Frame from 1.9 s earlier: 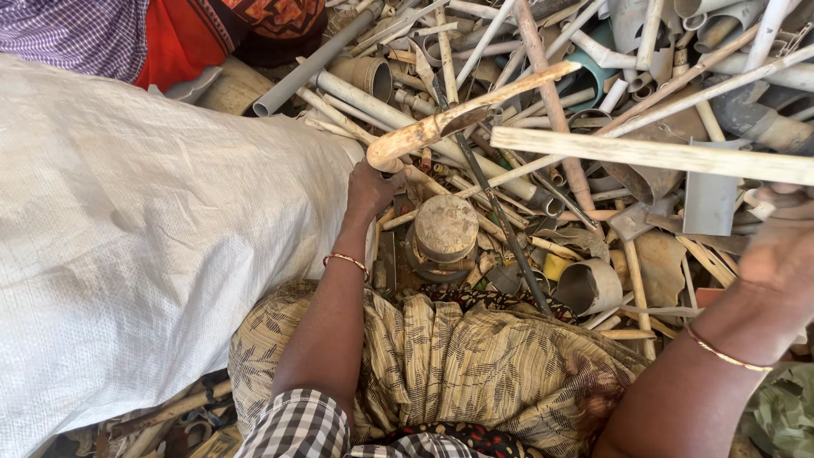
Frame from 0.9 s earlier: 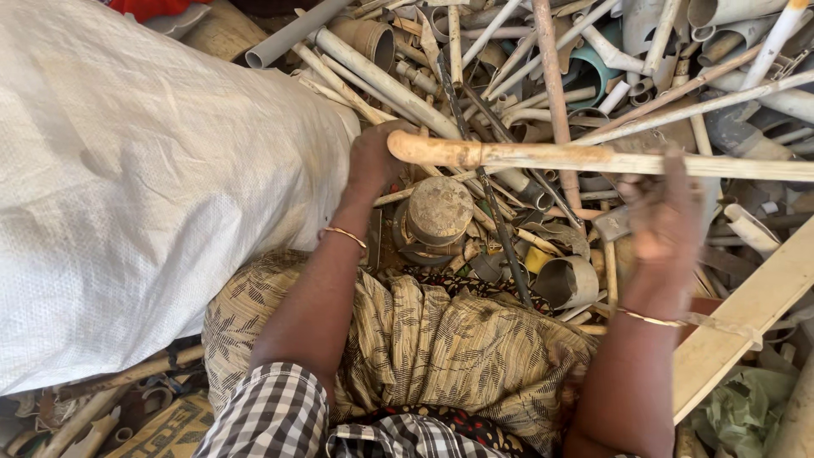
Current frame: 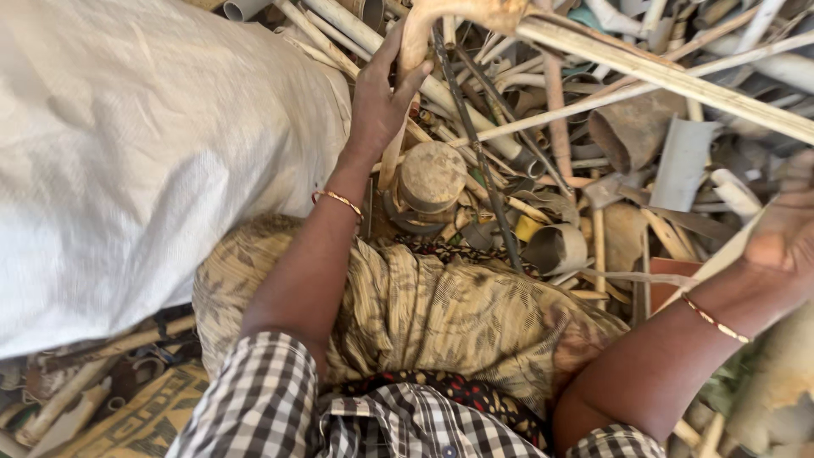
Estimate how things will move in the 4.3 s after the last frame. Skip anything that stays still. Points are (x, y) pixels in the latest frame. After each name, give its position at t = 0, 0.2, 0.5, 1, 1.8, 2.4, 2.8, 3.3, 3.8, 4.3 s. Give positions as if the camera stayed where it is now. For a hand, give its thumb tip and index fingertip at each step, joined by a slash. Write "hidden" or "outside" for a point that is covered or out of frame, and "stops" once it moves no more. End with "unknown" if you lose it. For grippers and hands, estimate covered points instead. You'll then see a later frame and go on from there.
bent yellowed plastic pipe: (417, 32) (450, 46) (514, 110) (481, 156) (545, 150) (397, 82) (380, 67) (358, 65) (381, 65) (384, 65)
long narrow cream plastic strip: (687, 87) (726, 154) (794, 272) (615, 369) (611, 396) (549, 308) (527, 277) (499, 285) (496, 294) (470, 299)
left hand: (435, 68)/(406, 19) (464, 75)/(445, 24) (579, 100)/(570, 51) (545, 171)/(537, 167) (517, 198)/(531, 180) (417, 107)/(405, 89) (398, 72)/(395, 77) (378, 71)/(387, 85) (389, 76)/(396, 87) (396, 81)/(401, 96)

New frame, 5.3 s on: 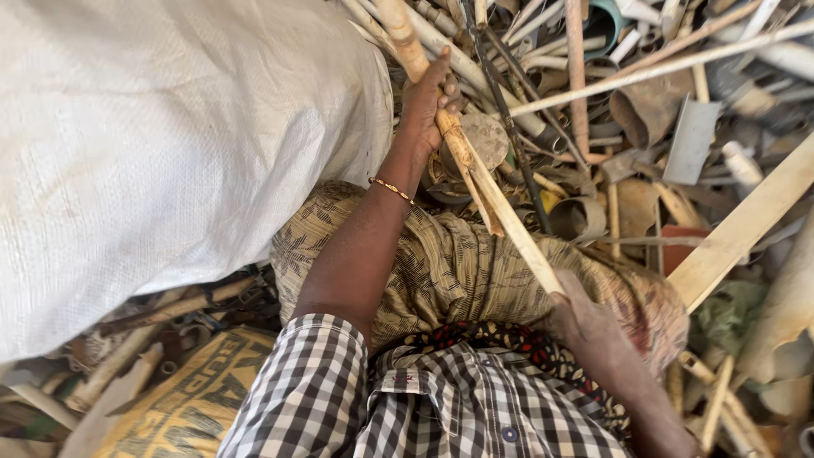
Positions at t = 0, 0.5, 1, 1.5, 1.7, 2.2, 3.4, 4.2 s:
bent yellowed plastic pipe: (412, 57) (366, 54) (359, 67) (369, 68) (360, 67) (342, 60) (364, 49) (352, 43)
long narrow cream plastic strip: (541, 267) (586, 280) (585, 284) (595, 288) (584, 287) (579, 281) (572, 282) (599, 263)
left hand: (450, 56)/(453, 63) (416, 38)/(418, 69) (411, 43)/(423, 78) (415, 40)/(434, 81) (403, 34)/(425, 74) (394, 31)/(413, 53) (393, 31)/(400, 67) outside/(435, 33)
right hand: (559, 296)/(551, 289) (621, 366)/(615, 327) (591, 367)/(587, 327) (573, 352)/(571, 310) (583, 357)/(576, 321) (598, 356)/(596, 315) (614, 346)/(613, 319) (623, 324)/(622, 299)

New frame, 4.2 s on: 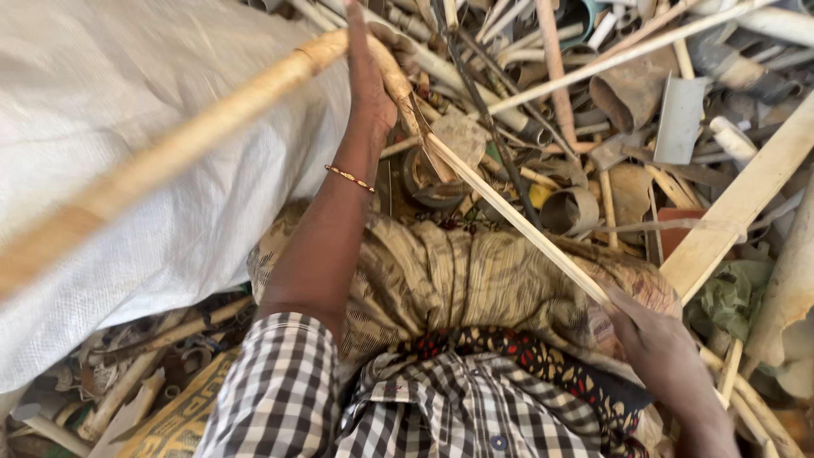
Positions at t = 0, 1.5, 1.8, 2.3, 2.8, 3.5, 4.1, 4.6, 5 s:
bent yellowed plastic pipe: (305, 61) (375, 83) (381, 74) (429, 112) (486, 68) (500, 79) (501, 83) (531, 146) (564, 202)
long narrow cream plastic strip: (560, 258) (539, 54) (538, 82) (511, 140) stops
left hand: (354, 11)/(388, 40) (437, 22)/(451, 29) (432, 11)/(468, 36) (489, 69)/(513, 96) (516, 99)/(506, 67) (503, 90)/(480, 70) (502, 96)/(482, 78) (520, 161)/(500, 147) (542, 220)/(523, 210)
right hand: (614, 310)/(611, 285) (541, 131)/(538, 126) (564, 143)/(570, 135) (506, 135)/(509, 119) (560, 105)/(554, 105) (571, 124)/(569, 133) (563, 117)/(601, 81) (577, 162)/(586, 151) (604, 199)/(615, 193)

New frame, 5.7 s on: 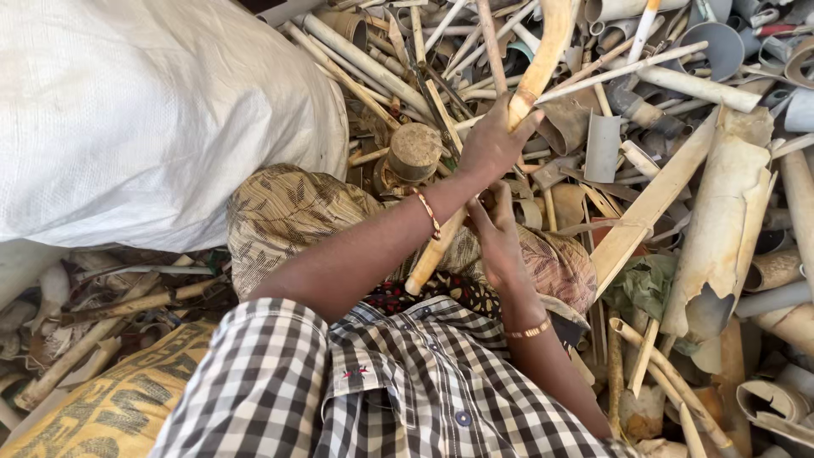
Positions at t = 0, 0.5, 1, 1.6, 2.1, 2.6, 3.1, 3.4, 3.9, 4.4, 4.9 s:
bent yellowed plastic pipe: (521, 104) (481, 114) (448, 137) (431, 153) (442, 161) (442, 163) (467, 132) (469, 134) (467, 130) (526, 139) (517, 158)
left hand: (542, 114)/(519, 102) (475, 76)/(484, 83) (456, 81)/(452, 85) (445, 97)/(439, 112) (469, 113)/(460, 130) (467, 103)/(468, 119) (485, 62)/(487, 77) (478, 67)/(484, 82) (474, 76)/(490, 74) (462, 103)/(446, 99) (495, 192)/(481, 171)
right hand: (483, 195)/(485, 176) (485, 206)/(475, 206) (469, 208)/(490, 197) (446, 232)/(456, 230) (434, 230)/(444, 224) (446, 209)/(455, 214) (463, 179)/(462, 175) (452, 186)/(461, 189) (473, 158)/(482, 157) (507, 164)/(524, 165) (535, 146)/(548, 144)

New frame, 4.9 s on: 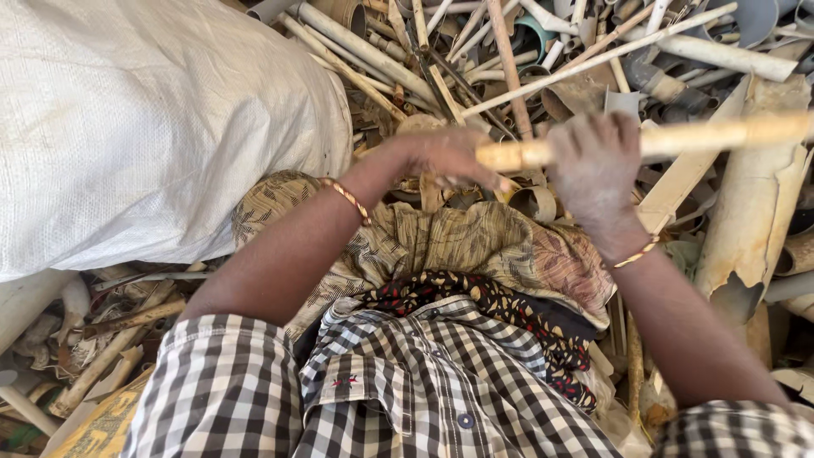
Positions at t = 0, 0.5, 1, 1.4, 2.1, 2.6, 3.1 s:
bent yellowed plastic pipe: (528, 154) (509, 184) (521, 197) (618, 72) (744, 198) (746, 170) (519, 195)
left hand: (505, 192)/(489, 168) (485, 205)/(470, 190) (497, 218)/(490, 201) (439, 75)/(403, 13) (369, 119)/(366, 105) (373, 137)/(369, 126) (518, 176)/(494, 96)
right hand: (547, 141)/(562, 139) (526, 176)/(530, 171) (545, 200)/(551, 198) (648, 157)/(675, 149) (749, 289)/(780, 276) (709, 280)/(707, 278) (577, 291)/(551, 306)

